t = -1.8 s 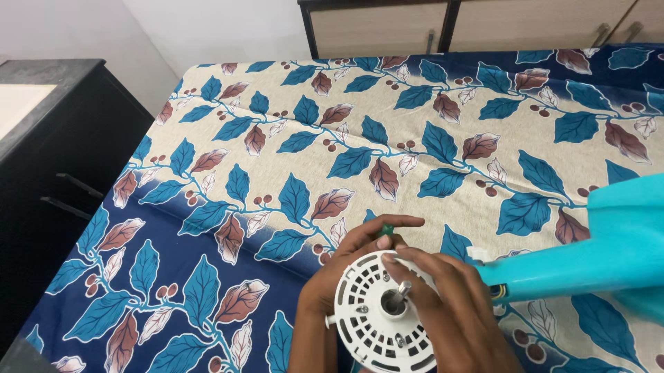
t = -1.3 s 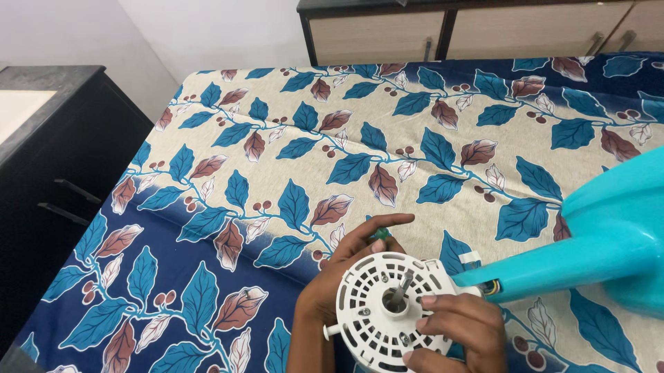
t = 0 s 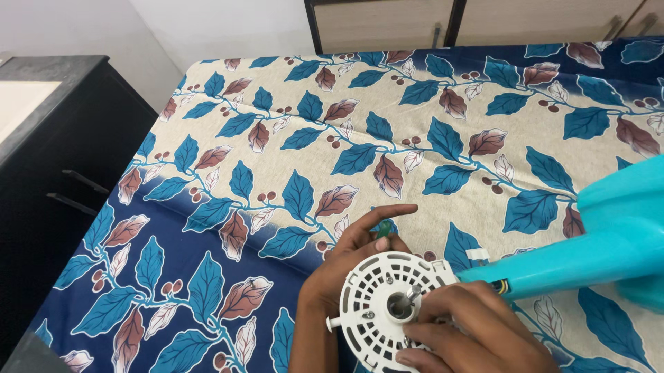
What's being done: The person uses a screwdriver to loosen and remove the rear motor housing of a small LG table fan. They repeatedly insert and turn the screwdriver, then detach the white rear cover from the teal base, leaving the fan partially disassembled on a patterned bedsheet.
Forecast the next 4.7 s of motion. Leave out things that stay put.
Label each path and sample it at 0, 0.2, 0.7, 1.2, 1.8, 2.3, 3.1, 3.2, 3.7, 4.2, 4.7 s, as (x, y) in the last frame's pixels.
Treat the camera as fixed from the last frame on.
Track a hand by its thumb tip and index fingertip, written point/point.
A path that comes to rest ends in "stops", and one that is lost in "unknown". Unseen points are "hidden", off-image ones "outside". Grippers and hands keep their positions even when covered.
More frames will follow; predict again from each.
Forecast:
teal table fan with white motor housing: (545, 269) (538, 271) (537, 272) (541, 282) (536, 277) (563, 273) (516, 273) (531, 271) (618, 257) (566, 257) (518, 235)
green-handled screwdriver: (385, 228) (381, 229) (380, 229) (379, 228) (350, 221) outside outside outside hidden hidden outside
small metal screw: hidden hidden (445, 344) (484, 332) (516, 323) hidden hidden hidden hidden hidden hidden
left hand: (389, 243)/(412, 211) (385, 242)/(411, 210) (385, 239)/(406, 210) (385, 236)/(406, 209) (355, 230)/(371, 197) outside/(339, 303) outside/(348, 341) outside/(352, 342) unknown
right hand: (405, 359)/(414, 336) (402, 362)/(416, 345) (440, 365)/(448, 344) (421, 367)/(423, 361) (506, 327)/(519, 319) (528, 343)/(527, 329) (535, 323)/(554, 271) (542, 316)/(562, 271) (571, 259)/(626, 241) (546, 277)/(572, 252) (647, 299)/(611, 271)

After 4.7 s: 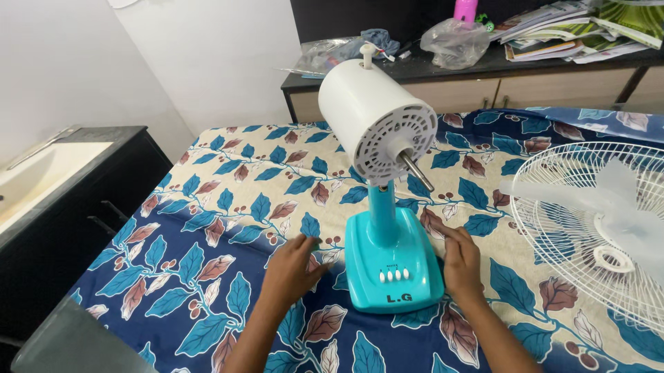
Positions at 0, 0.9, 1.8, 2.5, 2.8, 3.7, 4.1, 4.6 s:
teal table fan with white motor housing: (382, 205) (384, 204) (380, 189) (376, 182) (376, 178) (377, 183) (378, 182) (372, 176)
green-handled screwdriver: (331, 196) (313, 277) stops
small metal screw: hidden hidden hidden hidden hidden (376, 154) (382, 119) (375, 110)
left hand: (331, 264)/(321, 241) (372, 142)/(353, 74) (364, 92)/(357, 58) (353, 81)/(345, 61) (349, 78)/(341, 60) (365, 88)/(357, 59) (372, 86)/(342, 59) (374, 95)/(329, 68)
right hand: (449, 238)/(434, 225) (446, 234)/(440, 220) (436, 237)/(440, 232) (439, 238)/(440, 229) (431, 195)/(433, 184) (375, 163)/(378, 149) (383, 131)/(388, 114) (375, 117)/(380, 105)

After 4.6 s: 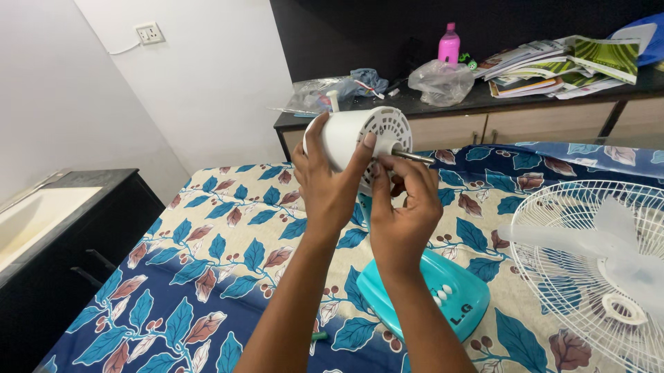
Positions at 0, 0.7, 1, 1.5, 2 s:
teal table fan with white motor housing: (371, 220) (373, 221) (377, 224) (380, 229) (383, 234)
left hand: (373, 144)/(324, 114) (385, 151)/(332, 114) (391, 155)/(336, 116) stops
right hand: (375, 168)/(380, 156) (382, 177)/(389, 164) (389, 185)/(395, 171) (390, 190)/(394, 176) (387, 189)/(398, 181)

